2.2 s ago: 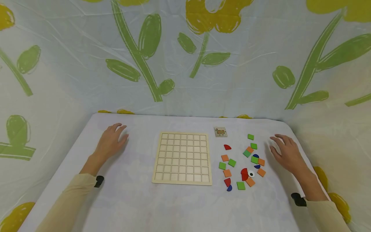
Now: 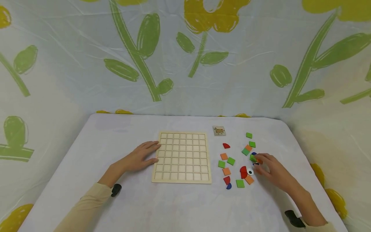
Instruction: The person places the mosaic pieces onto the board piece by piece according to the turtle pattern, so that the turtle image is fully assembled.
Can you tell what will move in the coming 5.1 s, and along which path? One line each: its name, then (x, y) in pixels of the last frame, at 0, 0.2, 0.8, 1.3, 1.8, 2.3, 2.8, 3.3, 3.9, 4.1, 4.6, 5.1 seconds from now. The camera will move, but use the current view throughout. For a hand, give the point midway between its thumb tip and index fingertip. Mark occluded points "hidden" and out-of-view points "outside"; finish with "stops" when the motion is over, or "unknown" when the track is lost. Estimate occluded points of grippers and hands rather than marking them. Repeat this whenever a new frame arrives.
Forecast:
white eye tile: (250, 171) (250, 171) (250, 172) (250, 172) (248, 172) (238, 161) (226, 156) (215, 149) (201, 144) (198, 141) (186, 138) (178, 137)
right hand: (255, 164) (253, 168) (249, 174) (249, 175) (249, 172) (240, 162) (229, 156) (217, 149) (203, 143) (200, 140) (189, 137) (180, 136)

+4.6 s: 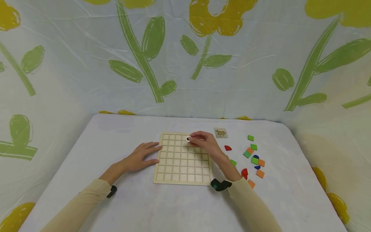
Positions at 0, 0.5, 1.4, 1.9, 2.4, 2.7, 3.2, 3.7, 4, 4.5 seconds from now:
white eye tile: (188, 139) (180, 138) (167, 140) stops
right hand: (191, 139) (182, 138) (169, 139) (166, 141) (165, 141) (166, 141) (167, 142) (176, 145) (182, 147) (195, 150)

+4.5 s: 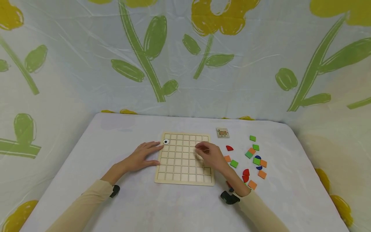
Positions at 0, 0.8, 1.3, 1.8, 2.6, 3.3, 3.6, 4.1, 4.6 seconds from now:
green square tile: (224, 166) (224, 166) (224, 166) (225, 166) (223, 166) (212, 157) (203, 153) (190, 149) (179, 146)
right hand: (196, 150) (216, 156) (224, 163) (226, 168) (224, 167) (214, 157) (205, 152) (191, 146) (180, 144)

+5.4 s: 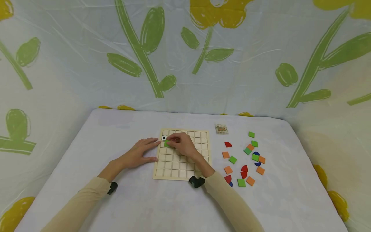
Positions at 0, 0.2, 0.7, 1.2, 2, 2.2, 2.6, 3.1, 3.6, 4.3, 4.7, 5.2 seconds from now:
red quarter-circle tile: (228, 144) (228, 144) (228, 144) (228, 144) (228, 144) (228, 144) (228, 144) (228, 144) (228, 144) (228, 144) (227, 144) (219, 142)
right hand: (167, 142) (165, 142) (163, 142) (163, 142) (183, 144) (189, 144) (201, 143) (219, 141) (230, 141) (229, 145) (227, 146) (220, 141)

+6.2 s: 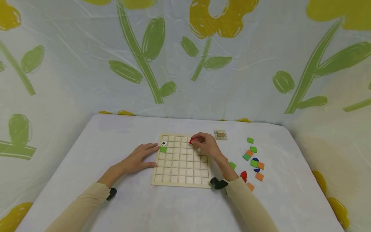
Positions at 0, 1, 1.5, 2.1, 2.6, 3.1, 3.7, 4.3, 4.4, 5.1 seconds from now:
red quarter-circle tile: (192, 140) (172, 141) stops
right hand: (193, 141) (172, 141) (170, 142) (170, 143) (174, 144) (183, 146) (201, 150) (220, 154) (223, 155) (234, 165)

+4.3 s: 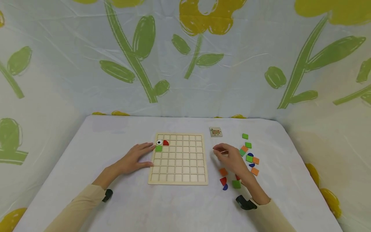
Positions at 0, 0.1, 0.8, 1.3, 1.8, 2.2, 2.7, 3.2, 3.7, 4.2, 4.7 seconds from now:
green square tile: hidden hidden (228, 161) (227, 162) (221, 159) (212, 155) (202, 151) (188, 149) (176, 147) (170, 147) (166, 148)
right hand: (215, 151) (218, 152) (229, 161) (229, 163) (224, 159) (214, 155) (204, 151) (189, 147) (177, 145) (171, 145) (166, 147)

